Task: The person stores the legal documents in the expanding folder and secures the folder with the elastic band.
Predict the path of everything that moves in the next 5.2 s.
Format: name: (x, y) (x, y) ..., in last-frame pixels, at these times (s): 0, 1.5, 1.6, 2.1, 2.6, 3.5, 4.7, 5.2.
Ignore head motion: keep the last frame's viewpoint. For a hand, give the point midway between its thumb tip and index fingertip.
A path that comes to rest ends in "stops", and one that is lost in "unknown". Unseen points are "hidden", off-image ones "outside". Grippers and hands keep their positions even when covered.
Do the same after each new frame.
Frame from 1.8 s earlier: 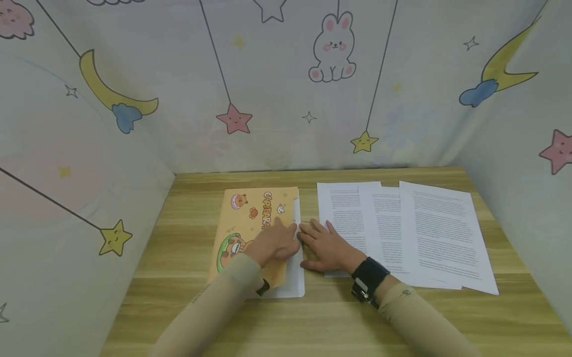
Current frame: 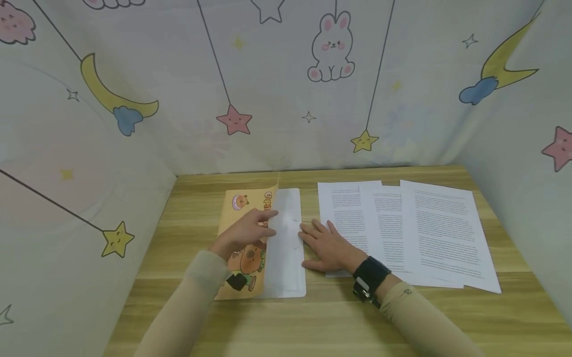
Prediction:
left hand: (273, 222) (260, 218) (260, 217) (251, 216) (252, 216) (251, 216) (246, 215) (245, 215)

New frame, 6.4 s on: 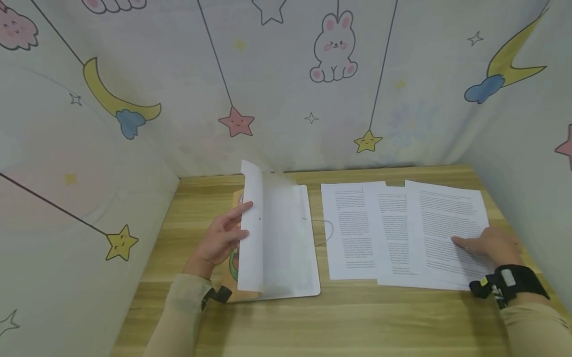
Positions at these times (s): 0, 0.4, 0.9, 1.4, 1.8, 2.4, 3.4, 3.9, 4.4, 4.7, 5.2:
printed white document sheet: (453, 235) (452, 235) (451, 235) (450, 234) (450, 235) (450, 235) (439, 232) (439, 228) (431, 214) (424, 209) (395, 205)
left hand: (247, 217) (249, 217) (251, 216) (252, 217) (253, 216) (255, 216) stops
right hand: (465, 243) (465, 242) (460, 242) (457, 242) (456, 242) (459, 241) (468, 236) (467, 221) (460, 211) (451, 207) (421, 195)

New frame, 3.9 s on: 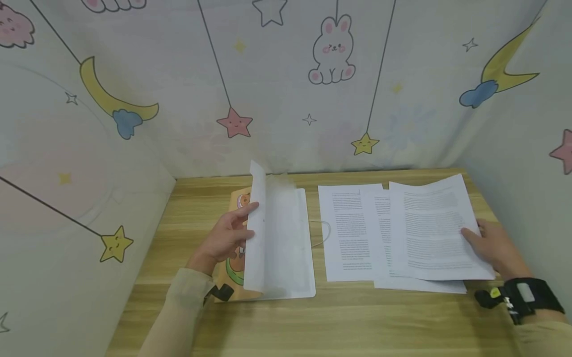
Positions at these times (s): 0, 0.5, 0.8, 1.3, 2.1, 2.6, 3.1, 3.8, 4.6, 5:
printed white document sheet: (435, 230) (428, 216) (420, 210) (393, 206) (339, 211) (320, 217) (311, 221) (299, 224) (295, 224) (291, 227)
right hand: (463, 223) (456, 213) (447, 209) (417, 197) (361, 196) (342, 201) (332, 204) (317, 207) (311, 207) (305, 214)

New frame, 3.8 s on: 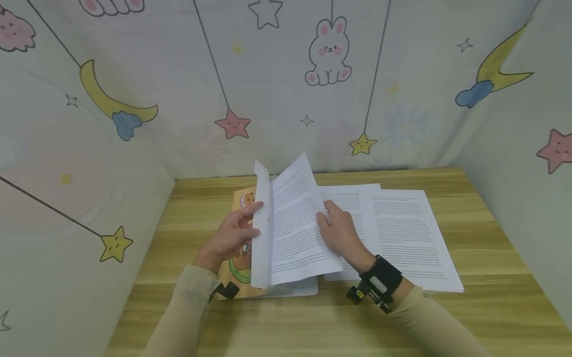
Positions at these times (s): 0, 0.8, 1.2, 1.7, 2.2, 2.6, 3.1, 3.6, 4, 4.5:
printed white document sheet: (296, 224) (292, 224) (288, 226) (285, 229) (282, 229) stops
right hand: (314, 206) (308, 207) (302, 214) (297, 215) (292, 217) (290, 221) (291, 227) (287, 231) (285, 236) (285, 223)

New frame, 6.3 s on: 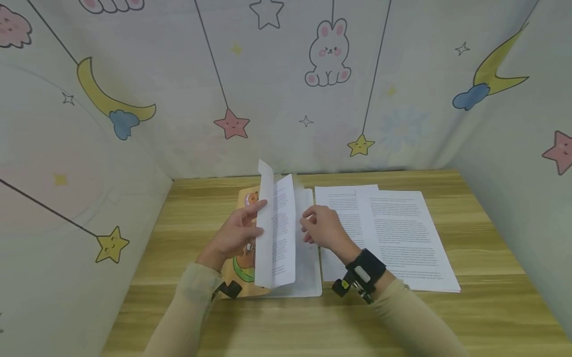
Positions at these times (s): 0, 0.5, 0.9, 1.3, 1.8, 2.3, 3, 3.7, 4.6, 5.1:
right hand: (296, 218) (310, 212) (330, 211) (353, 213) (382, 219) (410, 222) (423, 238) stops

